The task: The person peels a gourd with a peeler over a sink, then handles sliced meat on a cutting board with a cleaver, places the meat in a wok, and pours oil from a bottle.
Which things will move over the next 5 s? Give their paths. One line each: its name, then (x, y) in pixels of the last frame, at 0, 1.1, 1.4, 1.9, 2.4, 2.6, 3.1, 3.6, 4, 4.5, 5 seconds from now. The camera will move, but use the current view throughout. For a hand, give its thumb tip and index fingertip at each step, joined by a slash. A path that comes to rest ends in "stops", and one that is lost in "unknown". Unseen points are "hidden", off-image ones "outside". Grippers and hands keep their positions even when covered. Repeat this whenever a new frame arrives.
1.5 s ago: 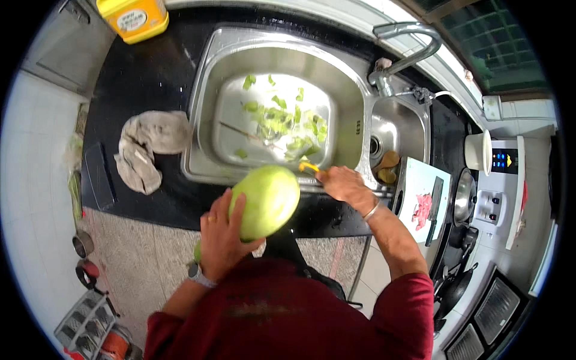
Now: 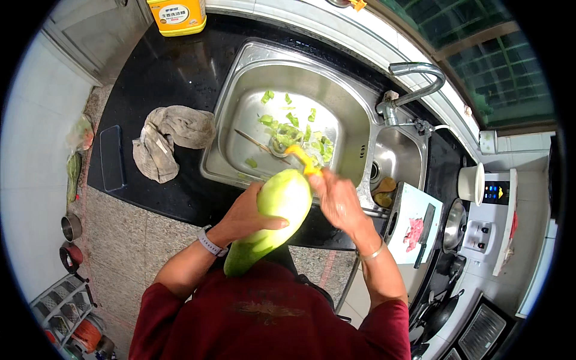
pale green gourd: (272, 216) (274, 213) (276, 216) (281, 200) (278, 204) (274, 203) (269, 206) (264, 206) (265, 199) (243, 175) (251, 201)
yellow peeler: (304, 161) (308, 178) (310, 171) (319, 154) (304, 177) (289, 189) (291, 175) (292, 182) (295, 169) (293, 206) (314, 212)
left hand: (287, 224)/(271, 191) (284, 226)/(263, 194) (281, 226)/(262, 198) (287, 213)/(282, 176) (286, 206)/(285, 174) (281, 208)/(282, 181) (274, 215)/(278, 186) (258, 202)/(265, 181) (256, 189)/(264, 172) (227, 138)/(237, 134) (221, 205)/(208, 174)
right hand: (307, 185)/(315, 182) (317, 188)/(323, 203) (312, 184)/(315, 199) (311, 173)/(310, 164) (317, 190)/(326, 190) (306, 197)/(318, 194) (307, 187)/(320, 191) (310, 189)/(320, 193) (309, 182)/(320, 193) (284, 225)/(292, 222) (323, 224)/(319, 211)

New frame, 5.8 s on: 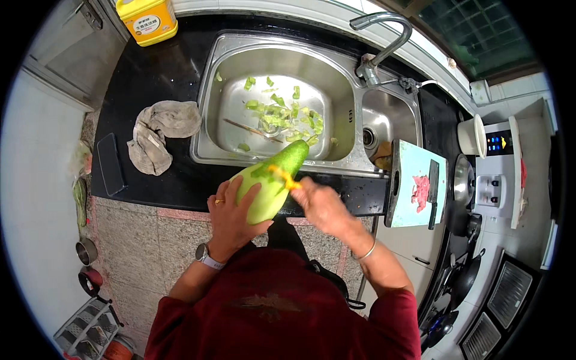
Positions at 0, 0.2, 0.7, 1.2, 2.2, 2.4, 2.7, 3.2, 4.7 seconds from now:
pale green gourd: (265, 184) (267, 185) (270, 178) (266, 178) (270, 177) (275, 178) (273, 177) (273, 174) (259, 177)
yellow peeler: (286, 177) (274, 186) (307, 137) (266, 177) (264, 167) (319, 125) (294, 152) (309, 130) (315, 118)
left hand: (266, 222)/(259, 186) (268, 225)/(260, 189) (270, 217)/(261, 183) (272, 219)/(259, 187) (279, 217)/(264, 182) (279, 216)/(264, 184) (277, 214)/(264, 183) (271, 213)/(258, 180) (243, 206)/(260, 178)
right hand: (295, 188)/(305, 188) (284, 197)/(296, 199) (315, 143)/(324, 151) (277, 184)/(294, 192) (277, 179)/(288, 182) (327, 138)/(335, 137) (306, 167)/(317, 170) (318, 141)/(330, 147) (301, 133)/(307, 143)

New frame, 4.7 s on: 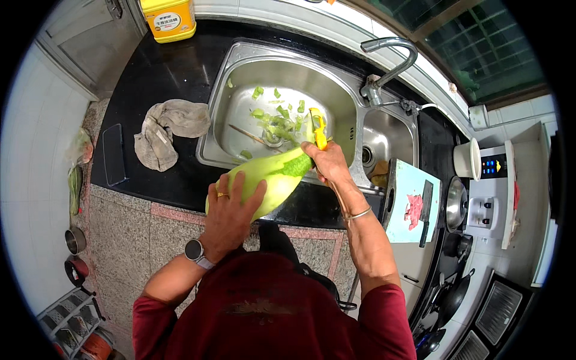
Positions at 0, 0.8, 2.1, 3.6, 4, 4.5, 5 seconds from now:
pale green gourd: (261, 183) (264, 179) (267, 117) (290, 139) (299, 125) (252, 189) (254, 195)
yellow peeler: (320, 131) (275, 179) (322, 164) (351, 168) (355, 147) (297, 149) (264, 187)
left hand: (244, 209)/(263, 183) (242, 209)/(255, 175) (263, 126)/(253, 109) (303, 131)/(294, 125) (315, 131)/(301, 117) (268, 204)/(255, 167) (257, 214)/(252, 187)
right hand: (304, 144)/(309, 154) (285, 190)/(297, 193) (325, 177)/(328, 178) (350, 179)/(353, 181) (358, 160)/(358, 164) (301, 163)/(306, 168) (277, 198)/(283, 202)

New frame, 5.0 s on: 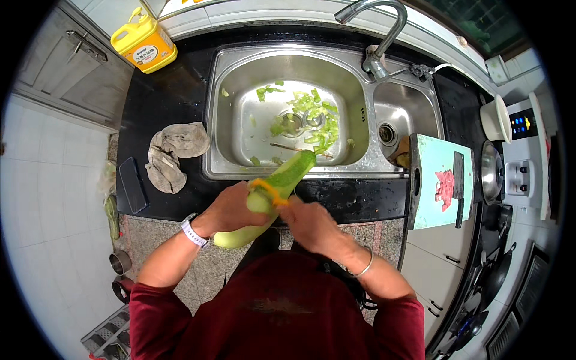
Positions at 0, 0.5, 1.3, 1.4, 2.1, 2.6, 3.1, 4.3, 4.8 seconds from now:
pale green gourd: (264, 202) (270, 205) (267, 204) (266, 202) (256, 198) (248, 197) (241, 193) (253, 193) (237, 194)
yellow peeler: (272, 193) (315, 164) (312, 151) (317, 138) (304, 144) (296, 140) (290, 126) (290, 132) (283, 139)
left hand: (268, 221)/(262, 194) (272, 220)/(269, 199) (272, 219)/(265, 200) (271, 217)/(265, 198) (261, 209)/(263, 177) (252, 205)/(254, 178) (241, 197)/(237, 162) (274, 224)/(254, 177) (246, 228)/(236, 182)
right hand: (285, 203)/(295, 205) (317, 174)/(327, 183) (321, 165)/(326, 172) (321, 150)/(332, 158) (310, 155)/(322, 162) (302, 150)/(314, 156) (274, 147)/(278, 146) (275, 154)/(282, 148) (268, 159)/(275, 158)

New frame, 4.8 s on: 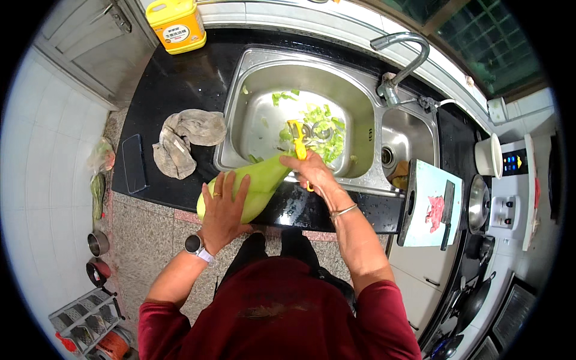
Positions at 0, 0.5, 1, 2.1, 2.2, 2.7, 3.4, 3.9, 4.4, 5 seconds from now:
pale green gourd: (245, 189) (238, 186) (227, 180) (222, 165) (221, 164) (217, 167) (215, 172) (221, 179) (216, 183) (211, 184)
yellow peeler: (299, 143) (286, 128) (268, 114) (272, 124) (243, 156) (248, 142) (283, 127) (266, 125) (298, 121) (303, 126)
left hand: (247, 224)/(248, 177) (239, 228)/(244, 186) (220, 197)/(217, 162) (208, 183)/(204, 154) (207, 183)/(204, 152) (203, 186)/(202, 158) (200, 181)/(200, 160) (206, 174)/(206, 156) (201, 179)/(204, 157) (200, 189)/(204, 170)
right hand: (282, 160)/(287, 161) (267, 146)/(280, 159) (252, 129)/(267, 147) (273, 136)/(288, 148) (246, 166)/(262, 170) (250, 153)/(264, 159) (278, 142)/(283, 146) (265, 130)/(281, 143) (295, 126)/(303, 136) (300, 134)/(309, 141)

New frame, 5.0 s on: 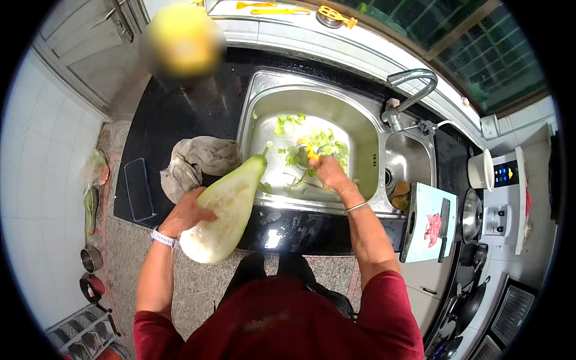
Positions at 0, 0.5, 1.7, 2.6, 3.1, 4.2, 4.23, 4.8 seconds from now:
pale green gourd: (223, 212) (228, 210) (312, 214) (361, 223) stops
yellow peeler: (310, 151) (284, 180) hidden (330, 186) stops
cleaver with black handle: (444, 224) (444, 224) (444, 224) (435, 224) (426, 241) (419, 231) (419, 231) (440, 241)
pile of sliced raw meat: (433, 229) (433, 229) (433, 229) (433, 229) (430, 226) (427, 222) (427, 223) (443, 235)
left hand: (214, 219)/(216, 199) (210, 217)/(216, 198) (295, 210)/(290, 193) (400, 224)/(404, 212) (414, 237)/(429, 207) (418, 229)/(426, 209) (418, 228)/(429, 209) (418, 200)/(421, 194)
right hand: (309, 160)/(316, 167) (303, 188)/(298, 184) (408, 283)/(409, 275) (434, 251)/(434, 250) (414, 268)/(414, 270) (410, 258)/(411, 256) (410, 257)/(411, 256) (431, 268)/(430, 267)

